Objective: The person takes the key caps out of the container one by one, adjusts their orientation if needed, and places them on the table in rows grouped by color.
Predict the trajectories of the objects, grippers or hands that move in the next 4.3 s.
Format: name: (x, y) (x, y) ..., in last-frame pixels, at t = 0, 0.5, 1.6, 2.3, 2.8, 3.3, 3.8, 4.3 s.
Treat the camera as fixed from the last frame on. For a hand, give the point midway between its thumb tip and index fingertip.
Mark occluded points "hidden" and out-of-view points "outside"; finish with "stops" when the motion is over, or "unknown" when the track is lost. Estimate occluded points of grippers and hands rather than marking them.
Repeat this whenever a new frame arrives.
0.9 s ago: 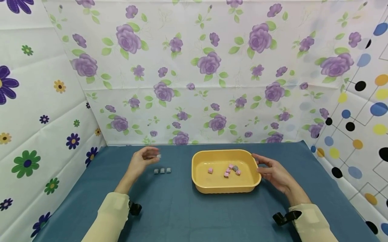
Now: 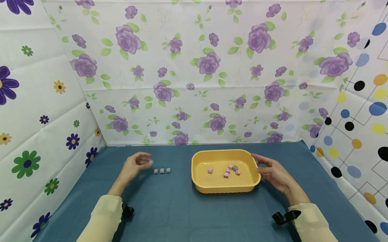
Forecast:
gray keycap: (151, 162) (150, 167) (150, 171) stops
left hand: (150, 158) (149, 163) (150, 168) (155, 156) (165, 149) (173, 148) (183, 145) (195, 142)

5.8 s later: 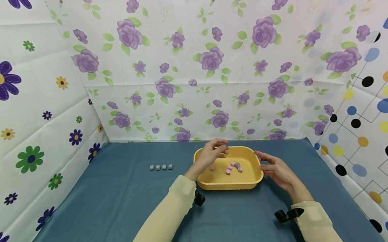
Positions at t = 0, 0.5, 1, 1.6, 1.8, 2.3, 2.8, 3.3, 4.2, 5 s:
gray keycap: (237, 165) (237, 165) (237, 165) (237, 165) (237, 165) (237, 165) (237, 167) (238, 167) (238, 165) (238, 151)
left hand: (224, 144) (229, 144) (235, 146) (238, 156) (239, 158) (237, 161) (237, 165) (237, 163) (237, 160) (237, 149)

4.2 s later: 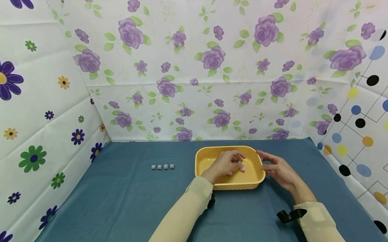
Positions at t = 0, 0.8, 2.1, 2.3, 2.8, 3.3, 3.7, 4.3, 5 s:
gray keycap: (239, 165) (240, 151) (230, 146) (228, 147) (221, 146) (209, 146) (201, 146) (185, 147) (175, 147)
left hand: (239, 160) (239, 149) (229, 145) (227, 145) (220, 145) (208, 144) (200, 144) (185, 145) (174, 146)

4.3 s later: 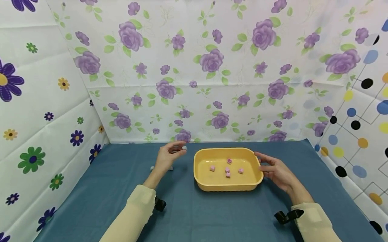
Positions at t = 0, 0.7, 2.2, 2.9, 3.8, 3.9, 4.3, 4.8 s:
gray keycap: (184, 148) (174, 149) (149, 158) (146, 168) stops
left hand: (184, 146) (173, 147) (149, 155) (146, 164) (146, 163) (146, 161) (151, 148) (169, 145)

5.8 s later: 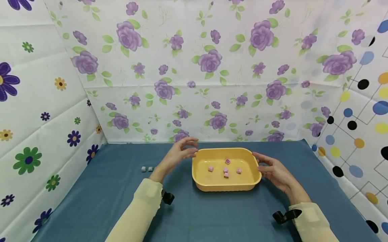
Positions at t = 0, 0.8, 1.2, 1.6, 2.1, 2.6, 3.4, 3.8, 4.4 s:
pink keycap: (210, 169) (210, 169) (210, 169) (210, 169) (214, 169) (218, 170) (219, 167) (221, 162) (221, 159)
left hand: (195, 143) (208, 149) (213, 155) (213, 160) (215, 165) (218, 167) (220, 163) (221, 159) (220, 155)

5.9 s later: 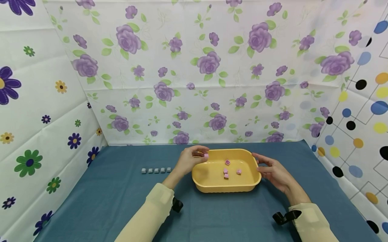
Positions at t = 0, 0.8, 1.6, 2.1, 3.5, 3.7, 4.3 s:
pink keycap: (206, 156) (196, 155) (175, 156) (163, 159) (141, 173) (140, 176) (141, 179)
left hand: (206, 153) (196, 151) (175, 152) (163, 155) (142, 168) (142, 170) (143, 175)

